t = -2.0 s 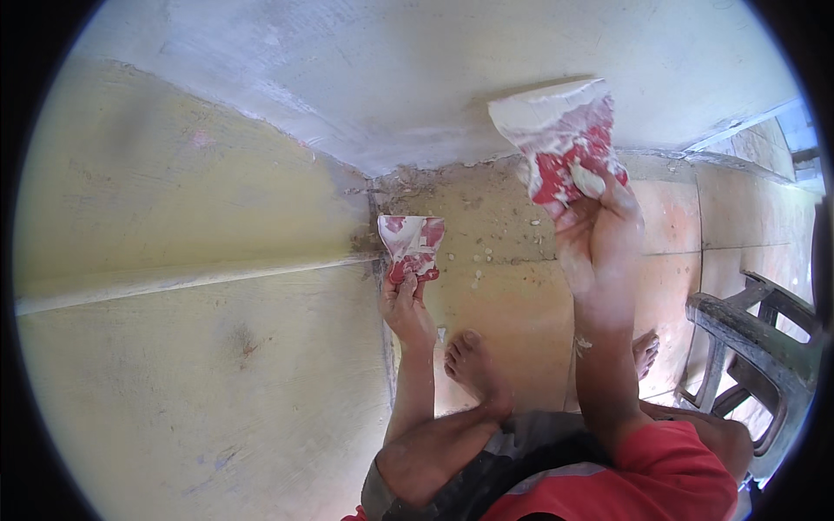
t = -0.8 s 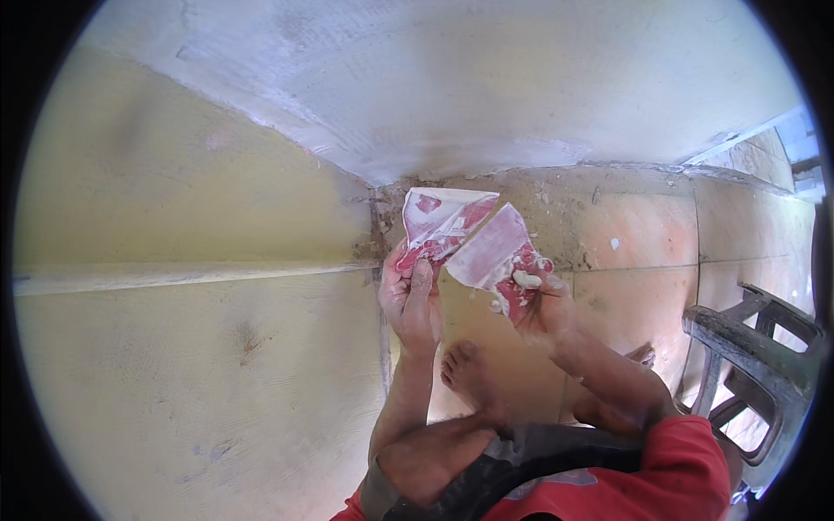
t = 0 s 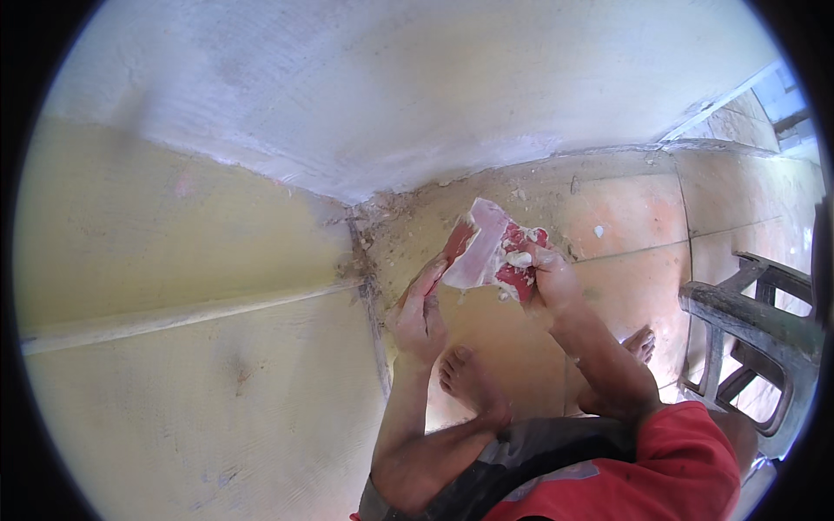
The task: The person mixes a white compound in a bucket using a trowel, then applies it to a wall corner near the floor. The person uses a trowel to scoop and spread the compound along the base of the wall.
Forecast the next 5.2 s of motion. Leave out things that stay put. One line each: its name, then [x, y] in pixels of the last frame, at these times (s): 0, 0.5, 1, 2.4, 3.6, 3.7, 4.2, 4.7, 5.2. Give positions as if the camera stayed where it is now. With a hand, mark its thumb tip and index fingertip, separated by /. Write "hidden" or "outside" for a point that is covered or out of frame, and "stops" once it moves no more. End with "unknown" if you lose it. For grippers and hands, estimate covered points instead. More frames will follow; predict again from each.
red plastic putty scraper: [493, 250] [505, 196] [567, 187] [469, 187] [425, 159] [440, 166] [499, 180] [529, 176] [429, 174]
red plastic putty scraper: [456, 244] [398, 262] [393, 271] [417, 273] [431, 235] [424, 241] [436, 255] [433, 259] [443, 263]
left hand: [431, 286]/[437, 264] [392, 293]/[381, 275] [388, 300]/[378, 284] [409, 294]/[403, 280] [425, 247]/[420, 235] [419, 253]/[412, 242] [429, 265]/[423, 254] [427, 273]/[420, 262] [421, 285]/[412, 269]
right hand: [521, 241]/[505, 232] [517, 201]/[510, 194] [589, 190]/[578, 182] [483, 177]/[479, 170] [441, 143]/[429, 140] [466, 172]/[448, 161] [502, 185]/[504, 174] [527, 181]/[533, 170] [405, 195]/[406, 183]

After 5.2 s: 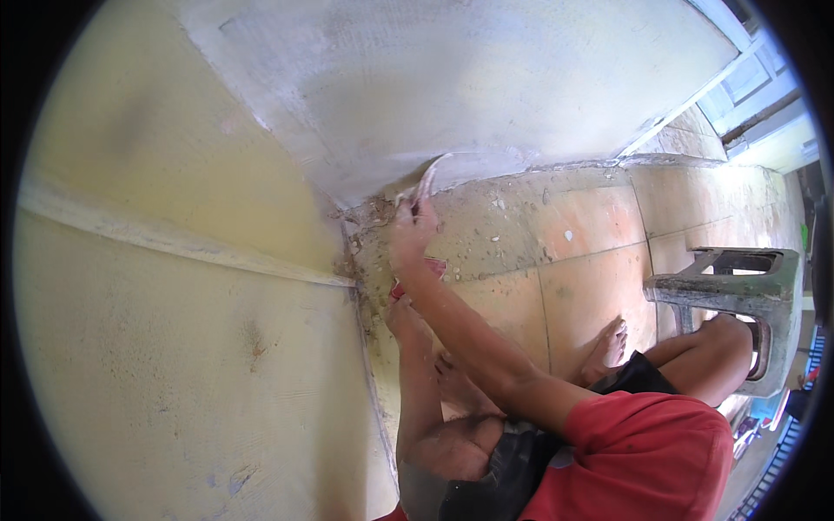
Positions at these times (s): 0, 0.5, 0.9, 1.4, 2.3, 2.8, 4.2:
red plastic putty scraper: [424, 184] [534, 196] [400, 187] [499, 224] [474, 250] [464, 226] [420, 224]
red plastic putty scraper: [430, 270] [418, 274] [430, 273] [418, 264] [443, 243] [392, 293] [393, 312]
left hand: [410, 291]/[399, 277] [413, 288]/[405, 278] [407, 298]/[399, 286] [390, 283]/[393, 268] [424, 269]/[429, 249] [386, 316]/[379, 301] [387, 333]/[378, 319]
right hand: [401, 202]/[403, 191] [536, 204]/[539, 195] [394, 214]/[391, 194] [504, 245]/[501, 223] [497, 243]/[482, 235] [484, 222]/[469, 214] [437, 212]/[428, 211]

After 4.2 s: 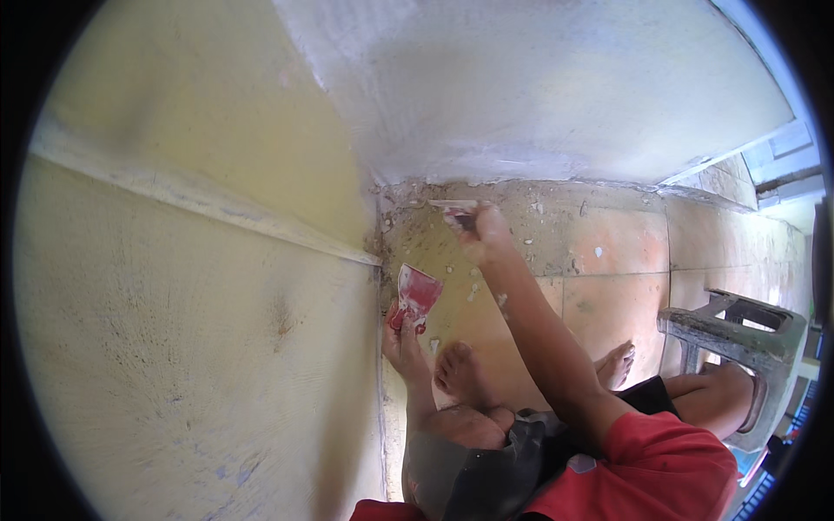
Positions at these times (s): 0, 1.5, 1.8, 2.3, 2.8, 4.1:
red plastic putty scraper: [456, 212] [681, 244] hidden hidden hidden hidden
red plastic putty scraper: [414, 297] [595, 258] hidden hidden hidden hidden
left hand: [406, 318]/[397, 302] [598, 251]/[579, 210] unknown
right hand: [475, 203]/[466, 200] [678, 277]/[677, 253] unknown

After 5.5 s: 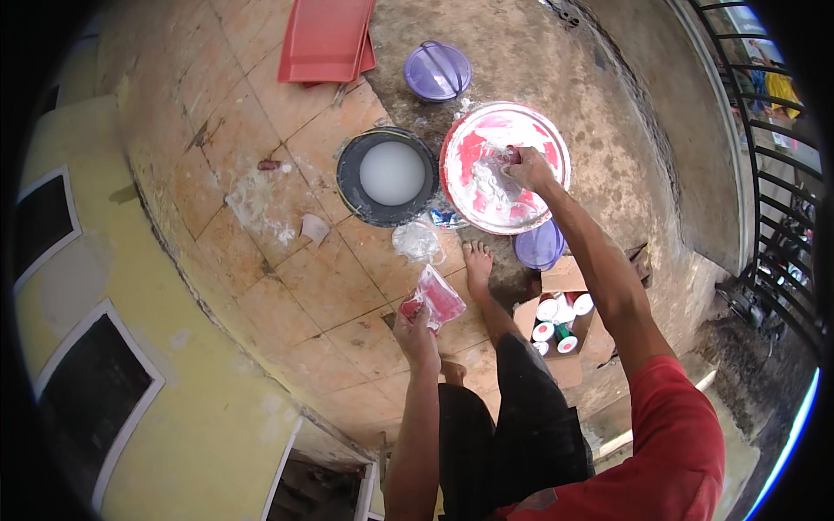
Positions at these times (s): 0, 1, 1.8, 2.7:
red plastic putty scraper: [500, 169] [493, 193] [490, 210] [550, 219]
red plastic putty scraper: [434, 300] [439, 262] [473, 235] [473, 259]
left hand: [425, 307]/[419, 296] [428, 267]/[426, 256] [465, 240]/[462, 233] [450, 257]/[453, 231]
right hand: [506, 170]/[514, 166] [497, 200]/[501, 193] [493, 207]/[497, 202] [559, 226]/[554, 205]

